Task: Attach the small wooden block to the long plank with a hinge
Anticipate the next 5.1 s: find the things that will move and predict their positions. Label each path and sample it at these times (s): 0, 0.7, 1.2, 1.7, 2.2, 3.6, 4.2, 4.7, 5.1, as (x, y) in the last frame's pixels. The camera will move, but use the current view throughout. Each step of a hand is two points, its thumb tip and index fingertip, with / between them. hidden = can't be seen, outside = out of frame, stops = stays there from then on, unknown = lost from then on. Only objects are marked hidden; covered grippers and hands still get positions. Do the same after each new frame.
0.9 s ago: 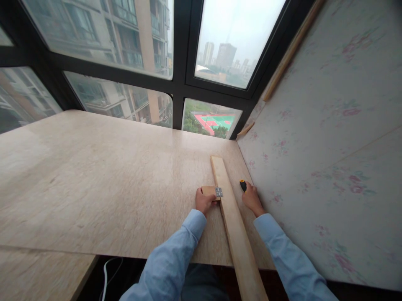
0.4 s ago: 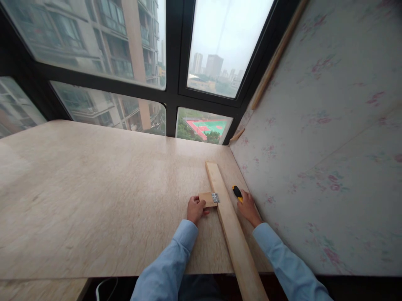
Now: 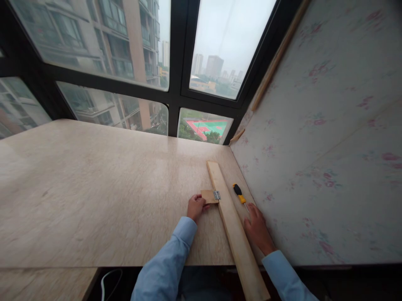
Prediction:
long wooden plank: (231, 219) (231, 219) (231, 219) (231, 219) (226, 222) (219, 225) (225, 222) (228, 224) (222, 233)
small wooden block with hinge: (209, 197) (220, 191) (227, 193) (226, 195) (222, 194) (218, 200) (203, 202) (205, 202) (220, 203)
left hand: (205, 200)/(204, 196) (225, 195)/(223, 189) (232, 203)/(233, 200) (221, 212)/(225, 201) (221, 220)/(217, 209) (218, 232)/(211, 225) (221, 244)/(217, 233) (224, 243)/(218, 233) (220, 234)/(212, 230)
right hand: (247, 218)/(244, 205) (242, 233)/(239, 224) (242, 233)/(239, 224) (240, 233)/(239, 222) (235, 221)/(233, 213) (226, 207)/(226, 199) (198, 213)/(198, 213) (201, 213)/(201, 211) (226, 208)/(228, 199)

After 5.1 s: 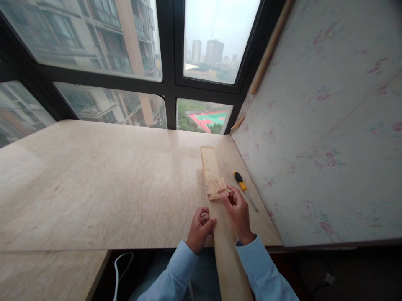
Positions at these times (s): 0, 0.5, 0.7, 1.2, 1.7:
long wooden plank: (220, 217) (223, 218) (228, 219) (235, 208) (235, 199)
small wooden block with hinge: (217, 189) (218, 190) (221, 188) (229, 180) (229, 176)
left hand: (217, 218)/(210, 215) (220, 214)/(213, 212) (223, 212)/(216, 210) (232, 198)/(225, 197) (229, 192)/(227, 197)
right hand: (223, 194)/(225, 185) (230, 201)/(230, 197) (236, 208)/(234, 201) (239, 201)/(237, 194) (237, 194)/(237, 188)

